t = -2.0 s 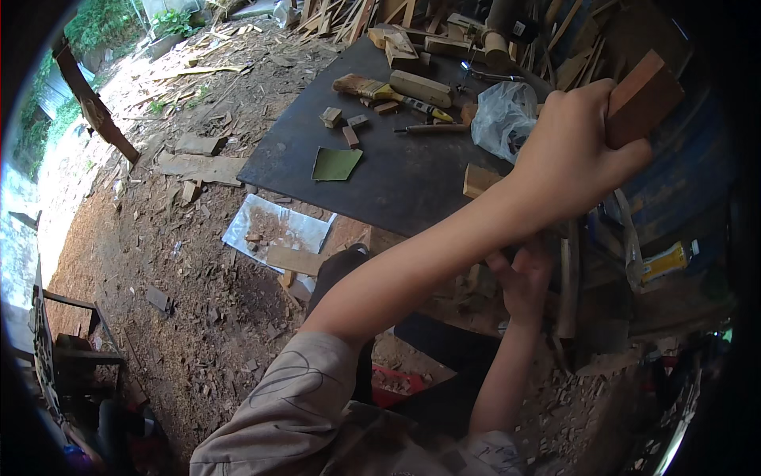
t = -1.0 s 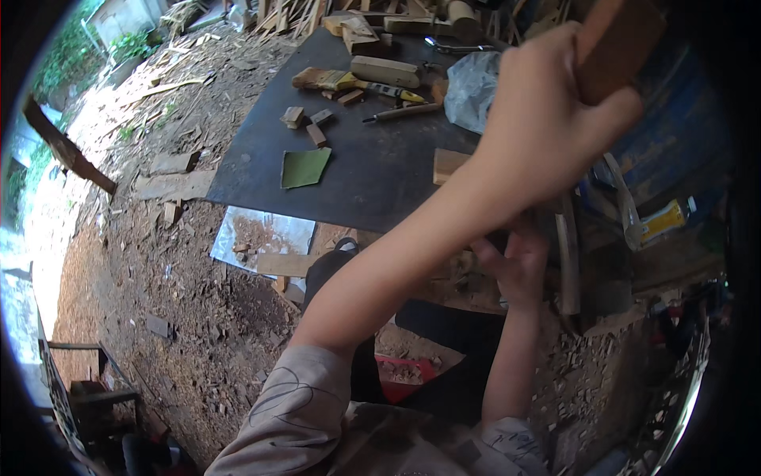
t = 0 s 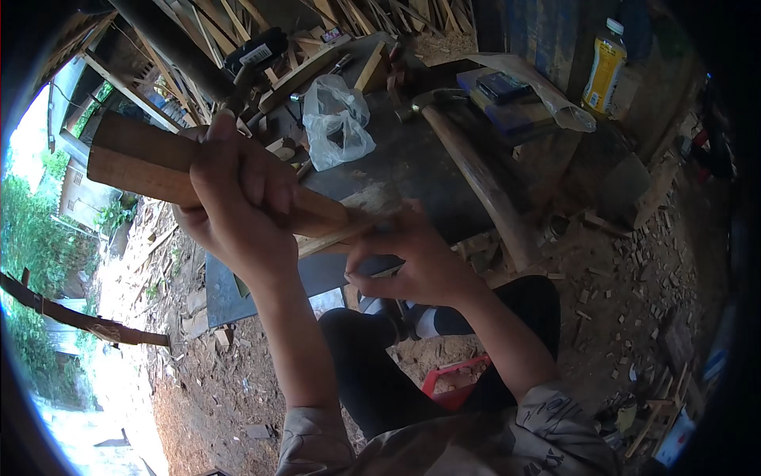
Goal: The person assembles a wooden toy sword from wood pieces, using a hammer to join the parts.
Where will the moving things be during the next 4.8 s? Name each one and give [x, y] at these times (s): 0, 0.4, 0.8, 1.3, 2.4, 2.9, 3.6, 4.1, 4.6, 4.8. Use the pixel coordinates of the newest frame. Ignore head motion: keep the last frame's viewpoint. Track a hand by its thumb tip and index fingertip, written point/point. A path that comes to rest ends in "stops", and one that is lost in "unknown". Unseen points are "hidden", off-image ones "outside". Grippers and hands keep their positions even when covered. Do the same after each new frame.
wooden toy sword with crossguard: [268, 196] [264, 181] [264, 183] [235, 249] [243, 240] [251, 230] [238, 231] [232, 233] [227, 235] [225, 238]
small wooden piece with attached blocks: [398, 76] [398, 76] [398, 76] [398, 76] [398, 76] [398, 76] [420, 64] [432, 58] [426, 17] outside
left hand: [205, 127]/[243, 129] [229, 106]/[261, 108] [215, 120]/[247, 95] [164, 215]/[191, 220] [209, 238]/[222, 210] [224, 234]/[220, 206] [227, 231]/[228, 203] [225, 231]/[226, 201] [220, 235]/[225, 203] [217, 237]/[225, 205]
right hand: [359, 284]/[361, 269] [361, 281]/[362, 267] [359, 280]/[364, 265] [369, 243]/[374, 233] [406, 197]/[405, 182] [407, 118]/[410, 107] [413, 85]/[418, 67] [448, 46]/[445, 41] [485, 38]/[479, 18] [480, 57]/[474, 29]

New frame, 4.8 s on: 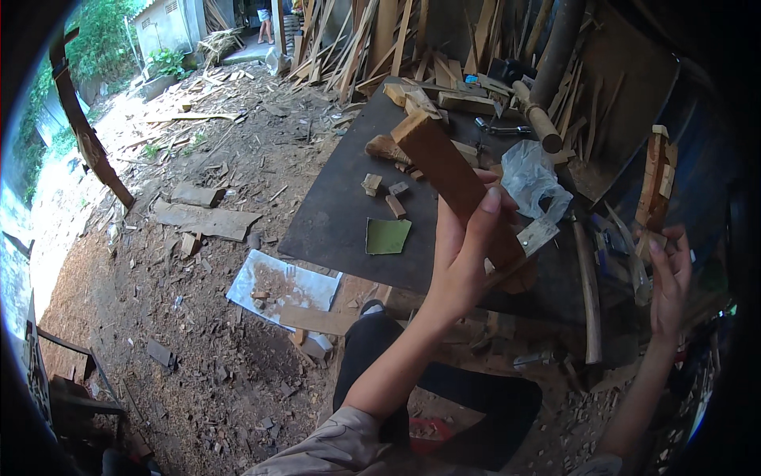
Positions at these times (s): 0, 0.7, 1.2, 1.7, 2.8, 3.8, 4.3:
wooden toy sword with crossguard: [472, 200] [596, 200] [616, 209] [619, 209] [606, 199] [602, 197] [605, 220]
small wooden piece with attached blocks: [656, 188] [711, 147] [705, 138] [711, 154] [689, 149] [682, 144] [683, 140]
left hand: [488, 197]/[492, 175] [625, 216]/[603, 199] [638, 230]/[618, 207] [640, 229]/[618, 211] [632, 211]/[608, 204] [636, 197]/[611, 188] [666, 164]/[647, 156]
right hand: [657, 242]/[660, 224] [697, 191]/[689, 151] [706, 162]/[689, 122] [706, 163]/[707, 138] [685, 169]/[688, 135] [671, 172]/[671, 140] [667, 178]/[672, 145]

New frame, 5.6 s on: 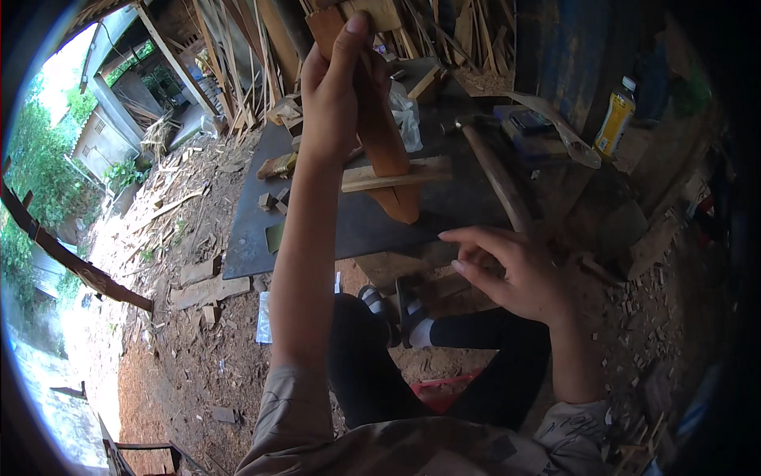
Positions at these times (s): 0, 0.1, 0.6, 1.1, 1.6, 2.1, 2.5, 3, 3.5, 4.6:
wooden toy sword with crossguard: [376, 125] [375, 127] [331, 156] [334, 188] [352, 190] [351, 190] [354, 192] [357, 193] [352, 194] [340, 200]
small wooden piece with attached blocks: [371, 11] [370, 14] [215, 62] [226, 157] [272, 171] [270, 172] [271, 173] [272, 173] [272, 177] [276, 172]
left hand: [356, 22]/[378, 43] [354, 24]/[374, 43] [254, 83]/[275, 85] [247, 155]/[264, 150] [283, 160]/[299, 161] [283, 159]/[300, 161] [276, 167]/[296, 166] [278, 167]/[289, 167] [274, 167]/[297, 166] [249, 174]/[269, 170]
right hand: [465, 270]/[452, 238] [456, 269]/[447, 240] [391, 222]/[407, 173] [392, 222]/[396, 179] [395, 222]/[402, 180] [396, 221]/[402, 177] [399, 222]/[404, 176] [399, 227]/[402, 179] [408, 221]/[405, 174] [403, 228]/[399, 180]

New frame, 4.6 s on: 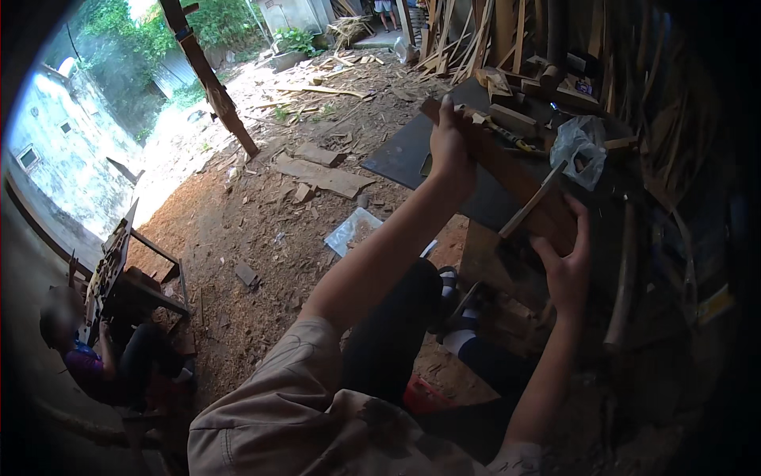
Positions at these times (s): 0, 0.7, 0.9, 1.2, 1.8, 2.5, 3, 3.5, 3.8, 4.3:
wooden toy sword with crossguard: [511, 176] [516, 148] [528, 154] [544, 134] [552, 137] [545, 137] [550, 137] [552, 142] [550, 139] [547, 137]
left hand: [448, 101]/[465, 111] [484, 71]/[491, 54] [492, 80]/[494, 53] [496, 123]/[508, 76] [510, 130]/[528, 111] [524, 136]/[530, 127] [528, 152]/[537, 136] [551, 166]/[535, 136] [548, 164]/[533, 139] [545, 168]/[532, 140]
right hand: [545, 236]/[566, 198] [521, 235]/[557, 208] [523, 234]/[561, 209] [530, 229]/[569, 205] [529, 222]/[566, 204] stops

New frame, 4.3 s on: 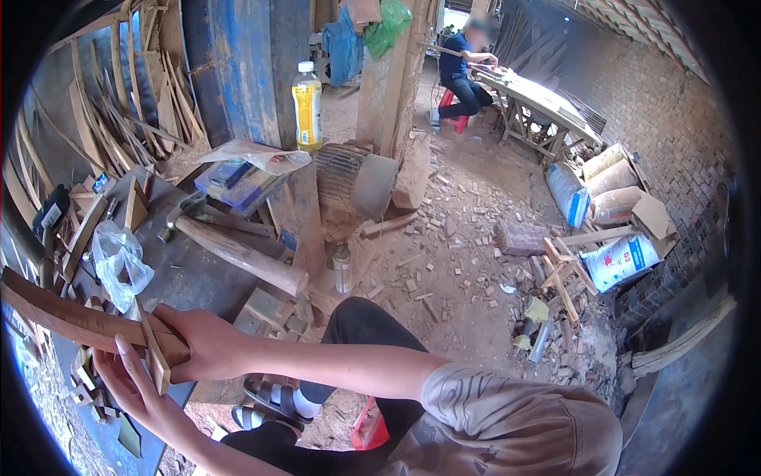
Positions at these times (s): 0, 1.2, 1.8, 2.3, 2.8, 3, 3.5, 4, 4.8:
wooden toy sword with crossguard: [95, 326] [93, 329] [95, 326] [100, 318] [100, 323] [98, 304] [148, 414] [166, 413] [169, 408]
left hand: [120, 350]/[99, 339] [121, 349]/[97, 341] [127, 343]/[109, 332] [133, 342]/[108, 329] [128, 341]/[100, 323] [104, 366]/[86, 341] [89, 441]/[68, 370] [94, 449]/[69, 381] [97, 434]/[116, 439]
right hand: [172, 380]/[159, 326] [173, 383]/[158, 327] [177, 379]/[164, 321] [181, 371]/[159, 320] [181, 362]/[155, 319] [177, 365]/[155, 320] [247, 415]/[207, 363] [262, 391]/[222, 346] [216, 383]/[232, 360]

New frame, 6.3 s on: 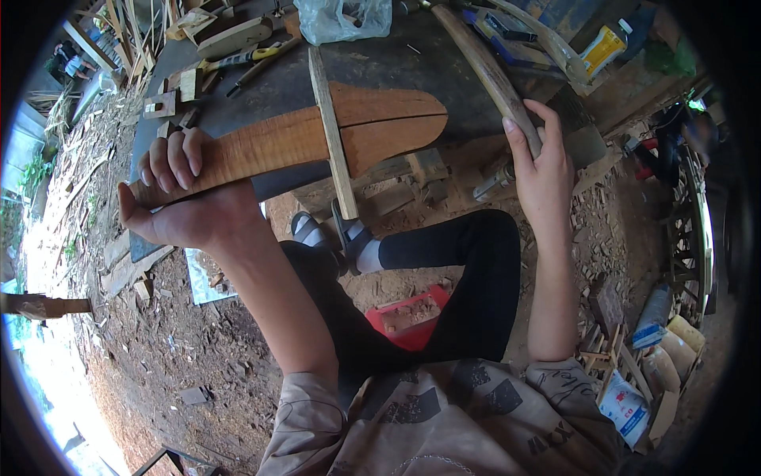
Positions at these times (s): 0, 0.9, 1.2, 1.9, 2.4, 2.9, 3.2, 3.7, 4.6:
wooden toy sword with crossguard: [291, 137] [280, 134] [270, 137] [265, 141] [259, 140] [250, 151] [259, 143] stops
claw hammer with wooden handle: [485, 69] [588, 101] [525, 116] [531, 74] [589, 51] [579, 53] [608, 89] [583, 91] [473, 118]
left hand: [119, 190]/[155, 192] [121, 190]/[154, 184] [121, 195]/[157, 186] [153, 169]/[174, 171] [152, 168]/[172, 170] [159, 169]/[183, 162] [162, 165]/[185, 156] [161, 169]/[185, 163] [156, 171]/[178, 167]
right hand: [516, 120]/[530, 109] [537, 143]/[545, 119] [523, 184]/[530, 155] [544, 156]/[545, 122] [583, 133]/[576, 92] [593, 124]/[590, 86] [603, 120]/[585, 80] [582, 109]/[562, 74] [488, 139]/[482, 102]

